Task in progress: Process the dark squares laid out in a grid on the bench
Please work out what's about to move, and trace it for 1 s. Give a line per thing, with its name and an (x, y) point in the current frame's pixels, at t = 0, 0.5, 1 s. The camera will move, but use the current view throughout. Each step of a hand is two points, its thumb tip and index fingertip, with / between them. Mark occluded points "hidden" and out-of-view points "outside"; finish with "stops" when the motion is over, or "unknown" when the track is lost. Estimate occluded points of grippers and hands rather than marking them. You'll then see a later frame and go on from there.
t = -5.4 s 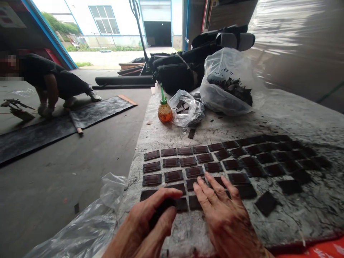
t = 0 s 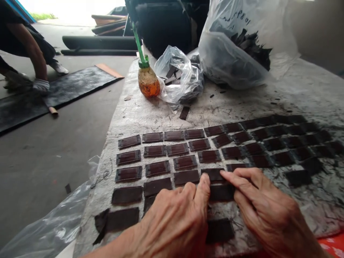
right hand: (240, 188)/(223, 173) (238, 199)/(215, 181) (229, 196)/(208, 180)

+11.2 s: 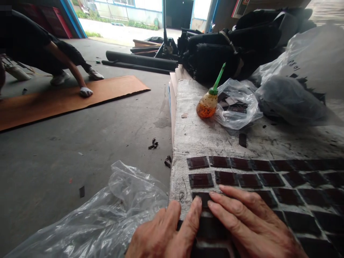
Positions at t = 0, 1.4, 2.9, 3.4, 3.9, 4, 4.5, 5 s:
bunch of black fabric patches: hidden (175, 213) (176, 195) (179, 195) (179, 195) (179, 195) (168, 197) (173, 204)
black rectangular fabric patch: hidden (199, 205) (200, 179) stops
right hand: (231, 226)/(213, 211) (208, 213)/(197, 198) (214, 178)/(210, 171) (213, 175)/(215, 183) (228, 177)/(216, 172) (226, 192)/(209, 179) (216, 193)/(197, 183) (196, 179)/(190, 188)

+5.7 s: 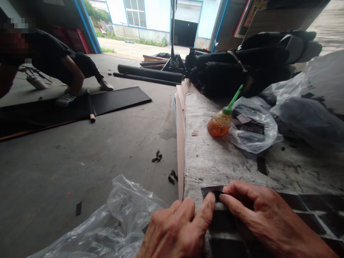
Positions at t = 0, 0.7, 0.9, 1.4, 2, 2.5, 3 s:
bunch of black fabric patches: (147, 229) (149, 228) (149, 227) (150, 226) hidden hidden (195, 253)
left hand: (198, 218)/(212, 197) (200, 220)/(209, 210) (200, 222)/(208, 200) (199, 214)/(210, 195) (198, 216)/(209, 195) (198, 216)/(209, 195) (191, 212)/(205, 202)
right hand: (222, 195)/(225, 208) (221, 191)/(223, 205) (220, 191)/(227, 204) (222, 191)/(226, 203) (227, 188)/(230, 198) (238, 212)/(219, 198) (240, 216)/(217, 195)

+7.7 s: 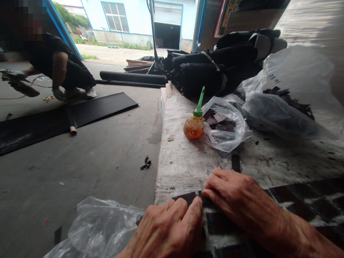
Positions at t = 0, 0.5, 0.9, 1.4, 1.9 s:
black rectangular fabric patch: (207, 197) (212, 198) (213, 198) (208, 202) (219, 217)
right hand: (208, 189)/(210, 199) (225, 190)/(220, 194) (228, 187)/(219, 193) (237, 218)/(216, 203) (281, 242)/(260, 234)

